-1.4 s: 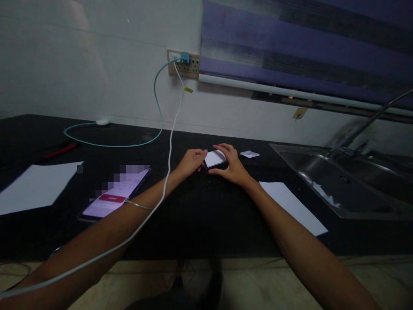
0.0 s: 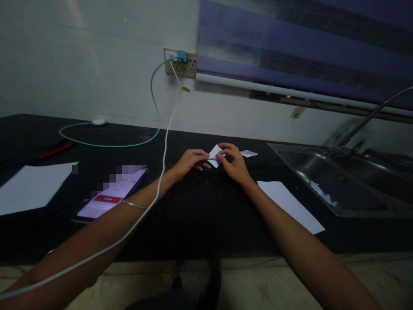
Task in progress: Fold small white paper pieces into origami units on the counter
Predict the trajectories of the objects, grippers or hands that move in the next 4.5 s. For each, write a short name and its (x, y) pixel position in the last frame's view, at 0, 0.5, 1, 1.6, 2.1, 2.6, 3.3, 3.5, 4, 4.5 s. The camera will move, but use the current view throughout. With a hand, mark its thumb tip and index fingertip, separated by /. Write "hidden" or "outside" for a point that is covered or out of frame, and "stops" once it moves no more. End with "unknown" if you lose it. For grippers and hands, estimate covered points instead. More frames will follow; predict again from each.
small white folded paper: (215, 156) (218, 161) (219, 161) (220, 161) (220, 162) (220, 162) (221, 163) (221, 162) (220, 160) (217, 156)
left hand: (210, 157)/(211, 160) (215, 161)/(215, 164) (217, 161)/(213, 171) (216, 161)/(211, 170) (218, 162)/(213, 170) (218, 163)/(212, 170) (219, 165)/(209, 177) (219, 164)/(209, 177) (219, 161)/(211, 174) (216, 158)/(209, 172)
right hand: (217, 155)/(217, 157) (219, 153)/(219, 155) (219, 153)/(219, 156) (219, 152)/(220, 154) (219, 152)/(219, 152) (218, 153)/(221, 150) (214, 157)/(219, 151) (214, 157)/(219, 149) (214, 155)/(220, 145) (216, 154)/(217, 163)

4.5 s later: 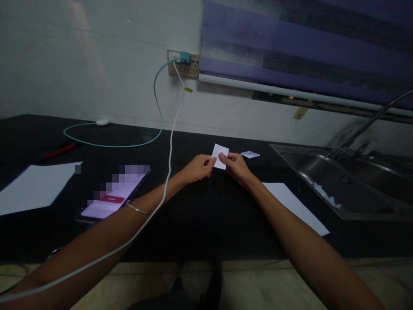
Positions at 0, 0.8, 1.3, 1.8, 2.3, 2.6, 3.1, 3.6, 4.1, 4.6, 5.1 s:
small white folded paper: (220, 157) (221, 157) (221, 155) (215, 156) (217, 162) (217, 164) (218, 163) (214, 163) (216, 165) (212, 165) (212, 164)
left hand: (219, 159)/(212, 172) (222, 165)/(215, 172) (220, 159)/(215, 168) (211, 150)/(212, 158) (213, 156)/(213, 162) (212, 156)/(212, 160) (212, 157)/(213, 160) (211, 157)/(211, 158) (211, 157)/(212, 158) (211, 155)/(210, 158) (210, 152)/(211, 157)
right hand: (218, 154)/(220, 163) (223, 152)/(226, 165) (223, 152)/(227, 165) (219, 161)/(213, 153) (220, 156)/(220, 149) (219, 158)/(219, 155) (220, 155)/(220, 154) (216, 161)/(212, 158) (218, 160)/(213, 156) (216, 165)/(207, 159) (214, 166)/(207, 160)

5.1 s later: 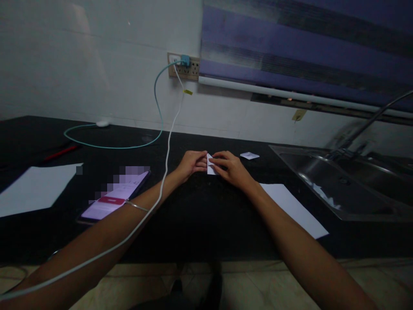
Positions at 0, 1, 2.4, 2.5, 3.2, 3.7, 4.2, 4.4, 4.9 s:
left hand: (210, 154)/(210, 158) (213, 157)/(212, 160) (208, 162)/(208, 163) (208, 162)/(208, 163) (209, 159)/(210, 161) (212, 157)/(210, 161) (210, 157)/(211, 163) (211, 157)/(211, 163) (214, 158)/(210, 168)
right hand: (213, 167)/(207, 162) (213, 168)/(211, 159) (214, 170)/(204, 168) (213, 170)/(203, 168) (212, 172)/(204, 169) (213, 171)/(205, 168) (211, 165)/(210, 166) (211, 167)/(212, 168) (212, 164)/(215, 165)

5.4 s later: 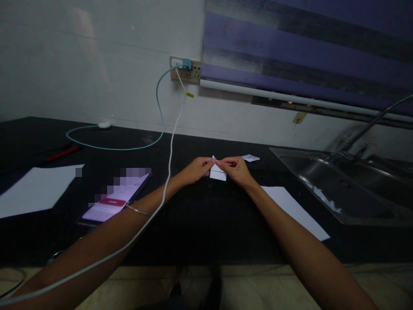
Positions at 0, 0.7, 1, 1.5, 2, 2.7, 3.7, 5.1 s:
small white folded paper: (217, 170) (210, 169) (209, 169) (215, 164) (218, 164) (210, 157) (212, 161) (209, 154)
left hand: (216, 160)/(212, 171) (210, 155)/(207, 167) (211, 157)/(208, 167) (216, 160)/(212, 166) (219, 164)/(210, 179) (214, 161)/(208, 174) (216, 163)/(212, 172) (214, 153)/(212, 169)
right hand: (215, 164)/(216, 170) (212, 168)/(208, 163) (211, 168)/(210, 165) (218, 160)/(221, 159) (217, 159)/(220, 147) (214, 164)/(213, 148) (217, 162)/(215, 163) (219, 159)/(215, 154)

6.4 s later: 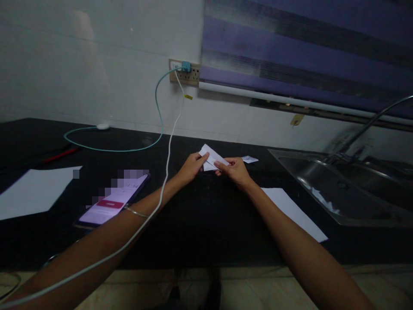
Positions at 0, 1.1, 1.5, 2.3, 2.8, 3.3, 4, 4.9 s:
left hand: (209, 153)/(208, 162) (214, 158)/(211, 162) (213, 160)/(210, 163) (211, 154)/(213, 156) (210, 152)/(211, 153) (212, 155)/(214, 156) (212, 155)/(212, 147) (216, 160)/(215, 169)
right hand: (214, 163)/(214, 166) (217, 161)/(215, 165) (216, 162)/(215, 165) (223, 155)/(220, 154) (224, 153)/(221, 156) (223, 154)/(220, 156) (221, 156)/(223, 154) (218, 157)/(219, 158)

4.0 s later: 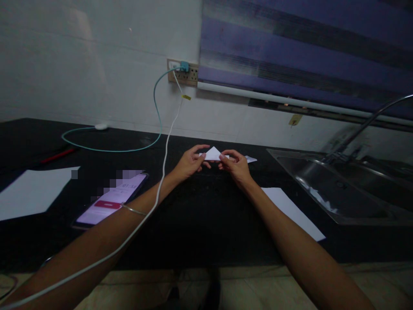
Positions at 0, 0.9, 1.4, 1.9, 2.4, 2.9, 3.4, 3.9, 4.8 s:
small white folded paper: (214, 155) (211, 157) (214, 156) (210, 155) (208, 162) (206, 163) (208, 162) (209, 157) (202, 153)
left hand: (210, 155)/(210, 147) (214, 160)/(214, 169) (211, 153)/(217, 166) (210, 155)/(209, 158) (205, 158)/(206, 159) (205, 162)/(205, 159) (207, 159)/(206, 159) (214, 162)/(212, 164) (208, 156)/(206, 161)
right hand: (219, 156)/(221, 154) (217, 157)/(218, 158) (220, 155)/(221, 158) (217, 157)/(217, 157) (217, 163)/(214, 161) (214, 170)/(213, 165) (215, 169)/(214, 163) (217, 163)/(224, 159) (219, 163)/(214, 162)

